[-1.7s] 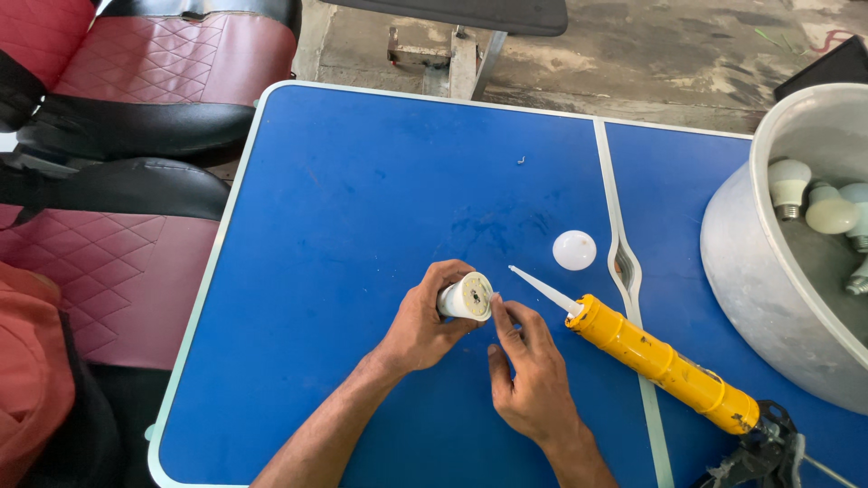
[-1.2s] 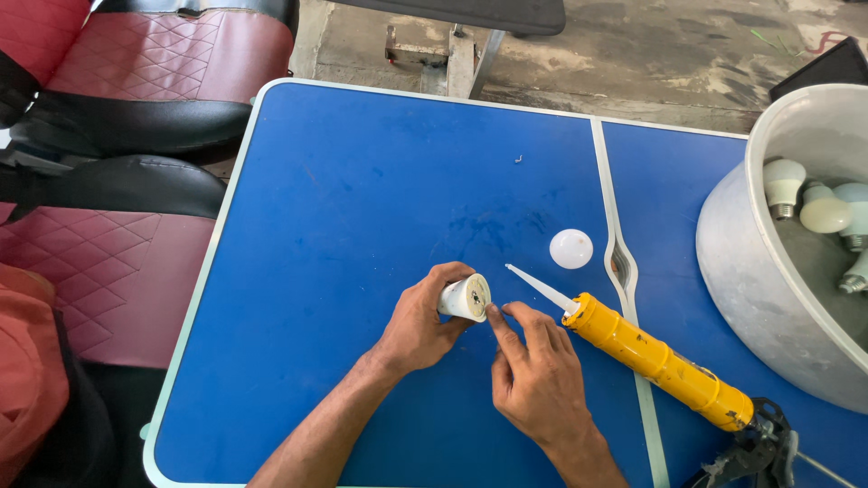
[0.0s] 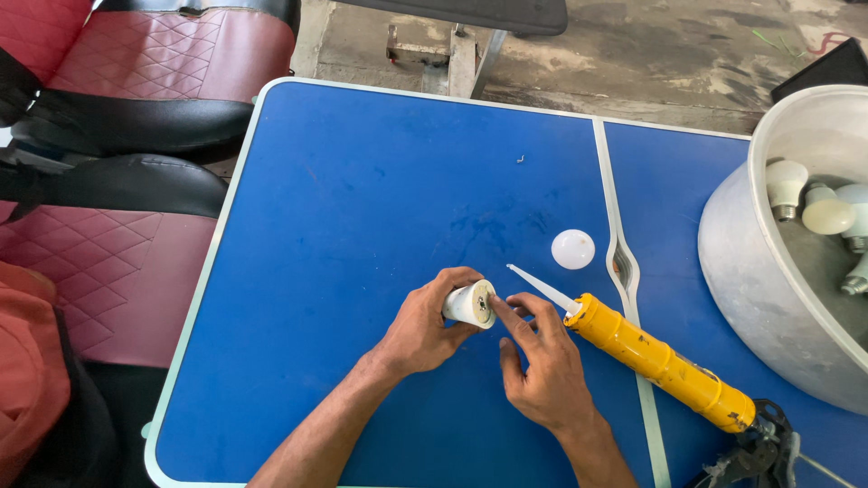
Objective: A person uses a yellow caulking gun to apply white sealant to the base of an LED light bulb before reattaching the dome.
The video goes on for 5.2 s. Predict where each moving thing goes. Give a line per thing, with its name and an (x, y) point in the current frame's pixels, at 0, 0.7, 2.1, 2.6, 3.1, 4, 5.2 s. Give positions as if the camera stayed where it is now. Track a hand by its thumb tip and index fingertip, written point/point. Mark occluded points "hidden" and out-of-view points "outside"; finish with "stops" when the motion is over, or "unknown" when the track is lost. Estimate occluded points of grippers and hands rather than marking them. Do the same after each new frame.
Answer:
white LED bulb base without dome: (471, 304) (468, 299) (458, 279) (457, 283) (460, 286) (459, 294) (441, 272)
left hand: (487, 327)/(482, 278) (468, 306)/(472, 275) (458, 297)/(463, 254) (471, 301)/(454, 260) (473, 301)/(459, 262) (455, 295)/(455, 274) (452, 287)/(436, 253)
right hand: (502, 342)/(495, 297) (483, 369)/(479, 316) (525, 282)/(509, 265) (492, 328)/(497, 265) (485, 336)/(483, 285) (468, 361)/(468, 308) (689, 467)/outside

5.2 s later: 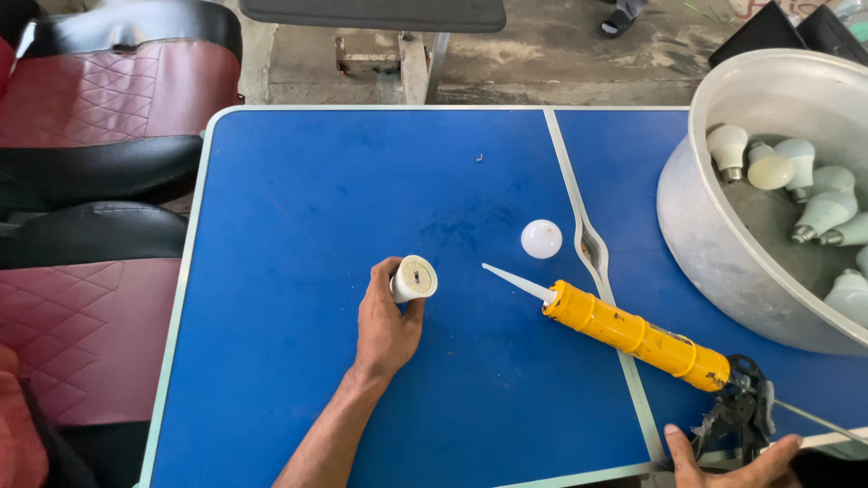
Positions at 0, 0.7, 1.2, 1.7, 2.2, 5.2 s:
white LED bulb base without dome: (414, 279) (415, 276) (412, 277) (414, 276) (431, 292) (425, 281)
left hand: (427, 292)/(406, 261) (427, 292)/(408, 261) (417, 291)/(405, 263) (416, 292)/(408, 264) (446, 305)/(421, 282) (423, 296)/(419, 265)
right hand: (675, 429)/(800, 436) (679, 421)/(803, 438) (504, 296)/(489, 267) (492, 278)/(475, 273) (458, 339)/(457, 281) (672, 378)/(723, 360)

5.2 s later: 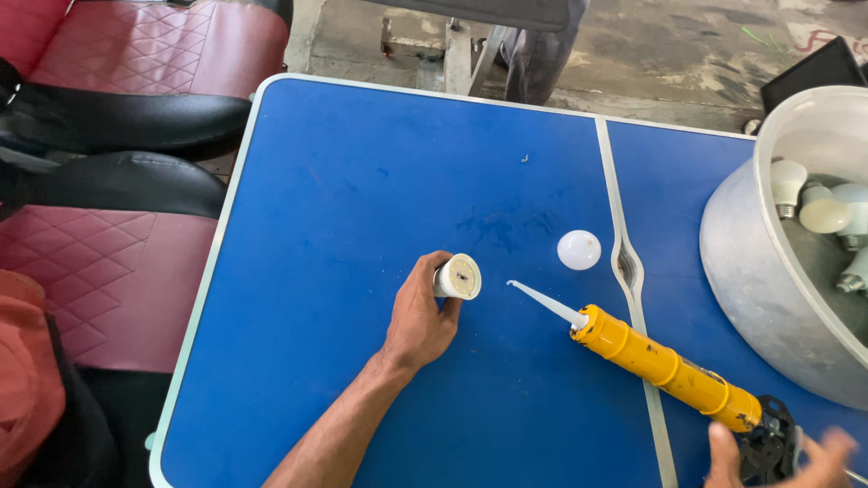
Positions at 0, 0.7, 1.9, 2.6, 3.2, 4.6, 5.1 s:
left hand: (454, 291)/(455, 259) (450, 293)/(449, 263) (470, 299)/(455, 270) (470, 300)/(458, 273) (466, 300)/(455, 273) (458, 291)/(461, 259) (458, 293)/(461, 260)
right hand: (702, 409)/(759, 399) (526, 292)/(505, 278) (490, 327)/(487, 278) (501, 318)/(486, 275) (497, 334)/(484, 296) unknown

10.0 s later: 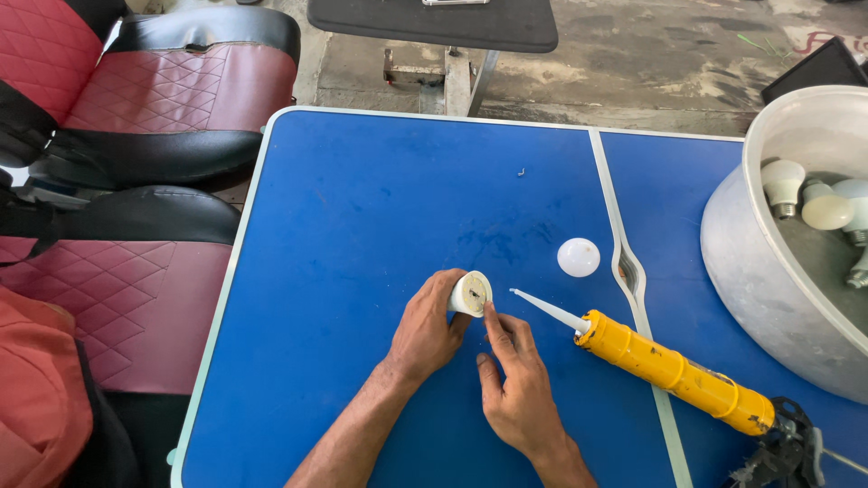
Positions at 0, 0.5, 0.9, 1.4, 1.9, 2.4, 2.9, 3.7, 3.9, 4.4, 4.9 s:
left hand: (473, 306)/(467, 275) (465, 305)/(461, 287) (466, 301)/(457, 274) (474, 302)/(469, 277) (457, 298)/(450, 274) (449, 299)/(450, 275) (461, 299)/(449, 278) (461, 304)/(451, 280) (464, 301)/(451, 280) (458, 300)/(447, 276) (462, 300)/(464, 276)
right hand: (480, 355)/(488, 302) (471, 367)/(480, 314) (485, 368)/(499, 314) (475, 352)/(491, 297) (531, 321)/(524, 286) (530, 308)/(499, 304) (493, 327)/(483, 278) (499, 320)/(486, 276) (497, 319)/(478, 277) (491, 346)/(473, 316) (487, 338)/(480, 286)

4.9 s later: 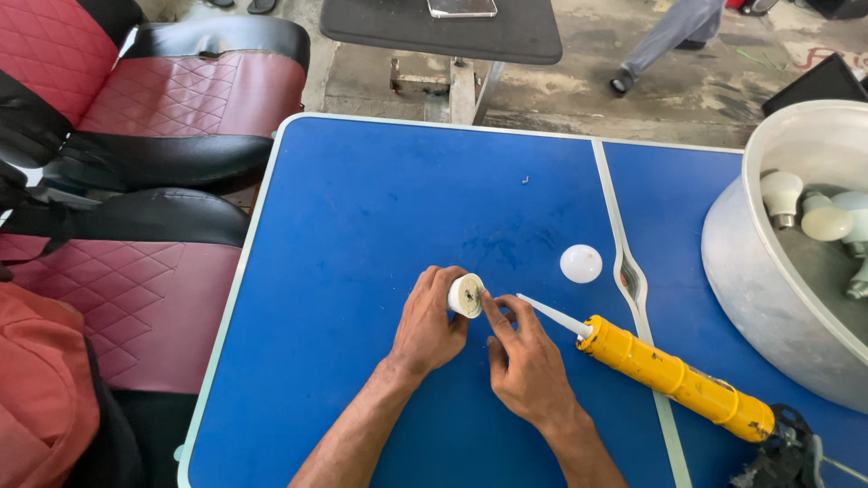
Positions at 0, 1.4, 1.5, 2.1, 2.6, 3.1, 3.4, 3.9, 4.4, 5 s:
right hand: (490, 340)/(484, 289) (490, 368)/(502, 317) (475, 369)/(495, 313) (562, 363)/(569, 320) (540, 306)/(519, 293) (495, 346)/(493, 294) (493, 345)/(486, 297) (506, 348)/(497, 300) (472, 373)/(456, 334) (516, 339)/(503, 317)

